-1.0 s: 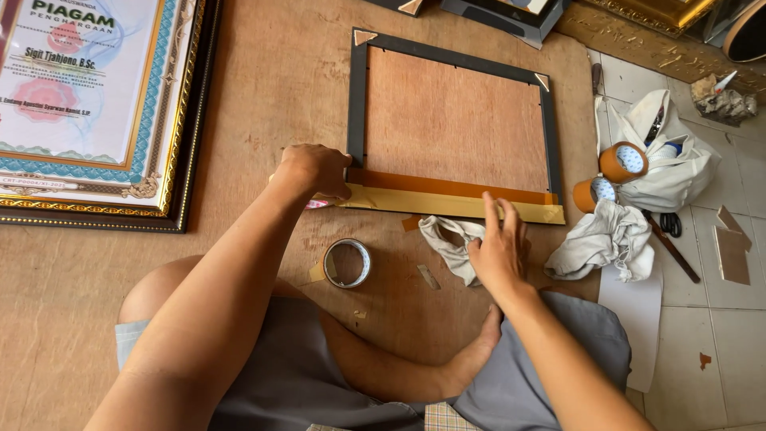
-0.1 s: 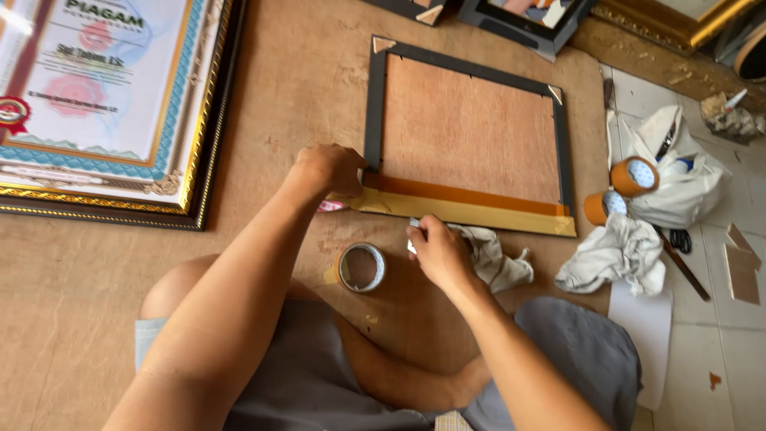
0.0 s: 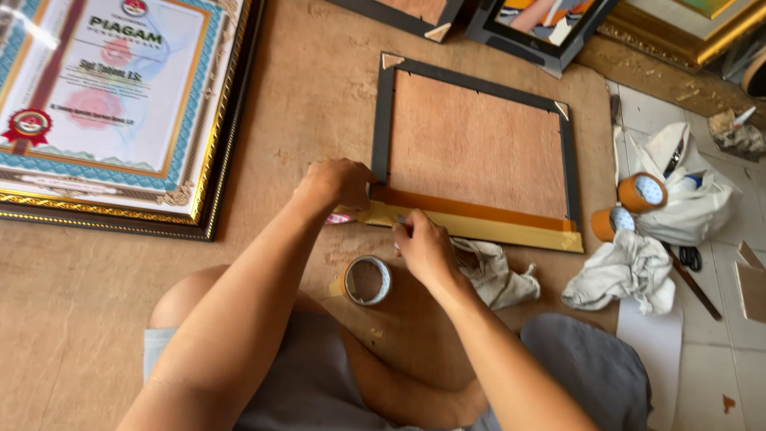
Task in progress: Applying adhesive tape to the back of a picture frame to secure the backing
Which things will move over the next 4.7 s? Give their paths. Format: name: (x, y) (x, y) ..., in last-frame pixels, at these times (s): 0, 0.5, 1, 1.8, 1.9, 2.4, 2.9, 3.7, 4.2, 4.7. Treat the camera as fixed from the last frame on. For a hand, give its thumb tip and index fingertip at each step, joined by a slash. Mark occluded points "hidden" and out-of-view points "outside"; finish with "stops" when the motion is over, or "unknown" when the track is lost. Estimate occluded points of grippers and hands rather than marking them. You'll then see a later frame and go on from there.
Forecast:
tan masking tape roll: (341, 213) (340, 215) (335, 212) (397, 218) (408, 227) (429, 256) (433, 256) (418, 251) (430, 298) (408, 335)
small metal cutter blade: (400, 220) hidden hidden (454, 225) (478, 242) hidden hidden hidden hidden hidden
left hand: (364, 205)/(375, 187) (365, 207)/(371, 193) (357, 197)/(359, 192) (408, 237)/(420, 191) (418, 253)/(426, 211) (457, 281)/(439, 245) (456, 291)/(458, 253) (449, 265)/(435, 245) (460, 320)/(447, 300) (357, 241)/(362, 230)
right hand: (396, 228)/(400, 232) (367, 201)/(374, 211) (365, 237)/(373, 246) (447, 237)/(448, 241) (476, 249)/(478, 255) (490, 253)/(491, 247) (471, 245)/(464, 250) (466, 266)/(447, 253) (438, 236)/(437, 227) (375, 230)/(385, 219)

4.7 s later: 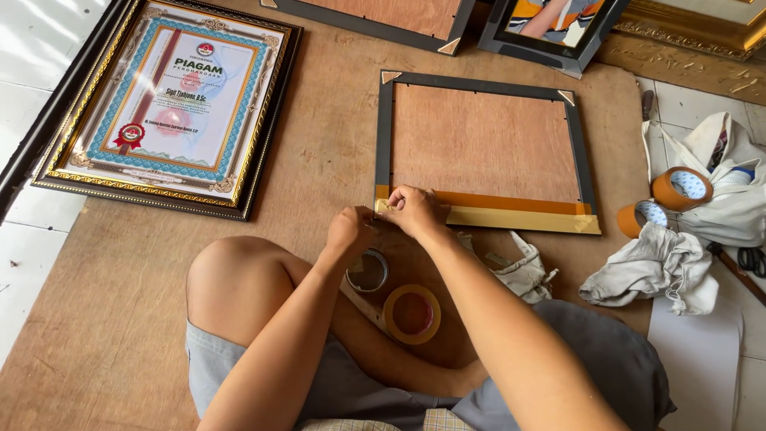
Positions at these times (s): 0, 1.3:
left hand: (370, 228)/(376, 219) (409, 232)/(396, 202)
right hand: (380, 214)/(390, 205) (552, 230)/(564, 222)

